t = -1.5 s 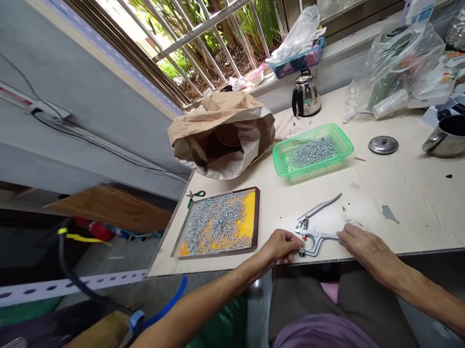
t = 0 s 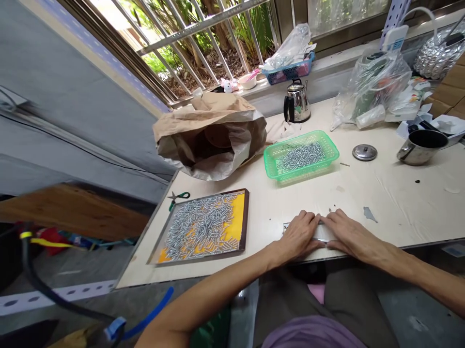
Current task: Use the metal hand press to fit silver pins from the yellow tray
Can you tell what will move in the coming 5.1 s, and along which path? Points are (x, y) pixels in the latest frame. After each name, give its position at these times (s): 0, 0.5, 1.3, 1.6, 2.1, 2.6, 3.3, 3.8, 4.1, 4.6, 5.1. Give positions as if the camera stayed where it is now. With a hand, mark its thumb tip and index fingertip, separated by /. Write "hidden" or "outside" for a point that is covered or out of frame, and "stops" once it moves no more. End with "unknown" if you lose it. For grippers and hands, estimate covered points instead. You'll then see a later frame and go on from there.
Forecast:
metal hand press: (309, 233) (306, 228) (294, 239) (294, 238) (293, 237) (296, 235) (295, 239) (296, 239) (304, 237) (302, 229) (292, 231)
silver pin: hidden hidden hidden hidden hidden (288, 240) (287, 252) (288, 253) hidden hidden hidden
left hand: (325, 243)/(322, 219) (326, 227)/(317, 227) (343, 275)/(339, 254) (245, 237)/(251, 236) (233, 225)/(236, 228) (287, 240)/(288, 243) (294, 250)/(283, 259) (289, 246)/(284, 253) (317, 245)/(315, 222) (314, 229)/(312, 224) (331, 250)/(328, 234)
right hand: (329, 239)/(319, 222) (322, 223)/(325, 229) (290, 228)/(291, 233) (272, 224)/(275, 231) (294, 213)/(297, 217) (323, 238)/(318, 247) (318, 241)/(307, 212) (320, 241)/(316, 221) (324, 244)/(317, 224) (323, 223)/(321, 226) (315, 199)/(316, 203)

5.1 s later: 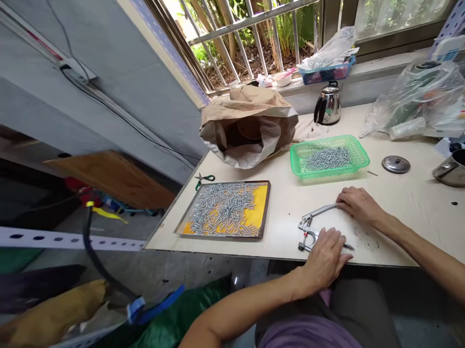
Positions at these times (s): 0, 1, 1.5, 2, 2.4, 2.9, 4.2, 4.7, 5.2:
metal hand press: (312, 230) (306, 234) (306, 234) (306, 234) (306, 234) (314, 233) (315, 238) (315, 239) (327, 234)
silver pin: hidden hidden (248, 205) (243, 209) (253, 217) (301, 237) (303, 250) (302, 249) hidden
left hand: (350, 255)/(348, 239) (252, 206)/(253, 207) (250, 205)/(250, 205) (246, 210)/(244, 213) (256, 221)/(255, 218) (302, 237)/(299, 240) (309, 249)/(301, 253) (304, 244)/(299, 248) (330, 245)/(333, 228)
right hand: (338, 204)/(337, 207) (322, 186)/(317, 181) (270, 201)/(268, 208) (242, 204)/(241, 210) (278, 211)/(275, 216) (344, 240)/(341, 250) (339, 252)/(327, 213) (340, 247)/(337, 230) (343, 247)/(344, 230)

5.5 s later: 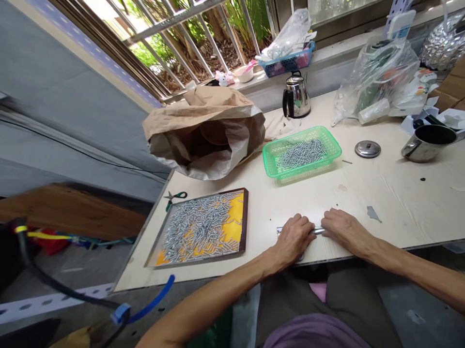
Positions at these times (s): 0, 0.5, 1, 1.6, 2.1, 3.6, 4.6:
metal hand press: (304, 232) (291, 242) (291, 248) (286, 249) (292, 241) stops
left hand: (314, 234)/(312, 234) (340, 267)/(331, 239) (346, 284)/(341, 255) (236, 223)/(240, 225) (281, 250)/(279, 253) (293, 252)/(282, 258) (295, 254)/(283, 258)
right hand: (324, 230)/(326, 232) (319, 210)/(318, 210) (282, 246)/(287, 252) (288, 176)/(286, 174) (314, 239)/(317, 250) (320, 240)/(313, 250) (319, 242)/(313, 251)

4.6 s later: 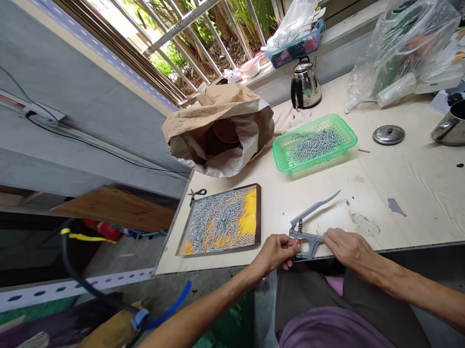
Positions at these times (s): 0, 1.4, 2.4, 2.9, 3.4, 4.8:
metal hand press: (307, 238) (317, 228) (304, 228) (304, 233) (295, 238) (302, 237)
left hand: (309, 248)/(297, 251) (327, 238)/(330, 212) (348, 245)/(346, 227) (362, 278)/(357, 260) (254, 213)/(258, 217) (295, 240)/(293, 240)
right hand: (334, 236)/(328, 245) (339, 240)/(324, 207) (336, 202)/(333, 198) (293, 233)/(297, 238) (286, 155)/(282, 145) (329, 237)/(322, 245)

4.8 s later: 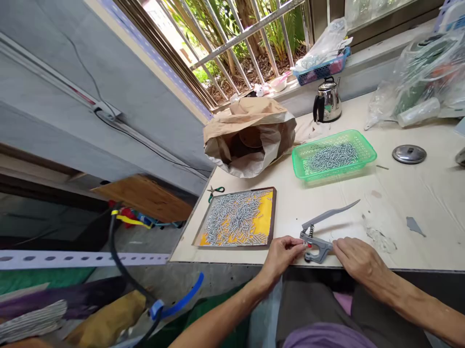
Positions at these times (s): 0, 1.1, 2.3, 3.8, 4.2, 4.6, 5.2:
silver pin: (307, 246) (309, 255) (309, 256) hidden hidden hidden hidden
left hand: (309, 245)/(305, 246) (317, 254)/(306, 259) (317, 255)/(305, 258) (356, 257)/(353, 237) (372, 280)/(367, 258) (259, 213)/(261, 218) (305, 241)/(306, 243)
right hand: (343, 246)/(335, 255) (343, 248)/(337, 255) (339, 250)/(329, 218) (348, 217)/(343, 211) (311, 232)/(306, 233) (293, 201)/(286, 200) (344, 244)/(343, 254)

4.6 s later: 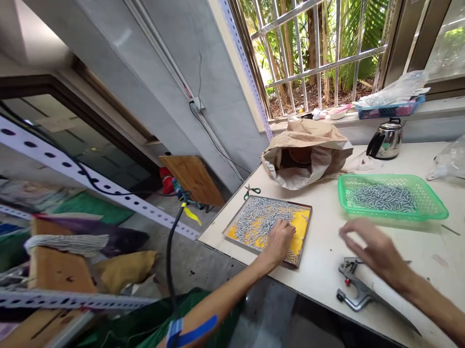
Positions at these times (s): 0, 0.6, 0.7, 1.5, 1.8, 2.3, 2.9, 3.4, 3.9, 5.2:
metal hand press: (357, 284) (359, 287) (360, 288) (360, 292) (357, 292) (357, 292) (380, 294) (366, 273) (355, 286) (364, 285)
silver pin: hidden (341, 280) (344, 288) (343, 300) (341, 301) (342, 302) hidden hidden hidden hidden
left hand: (293, 229)/(294, 235) (340, 281)/(340, 284) (345, 288)/(343, 291) (353, 302)/(338, 304) (353, 302)/(337, 303) (351, 300)/(337, 305) (383, 317)/(389, 284) (387, 296)/(391, 282) outside/(417, 344) (344, 283)/(344, 285)
right hand: (345, 233)/(334, 228) (390, 307)/(387, 319) (398, 314)/(386, 323) (401, 319)/(384, 322) (384, 312)/(378, 307) (382, 315)/(375, 266) (400, 321)/(393, 290) (397, 299)/(390, 270) (354, 275)/(353, 282) (407, 314)/(392, 321)

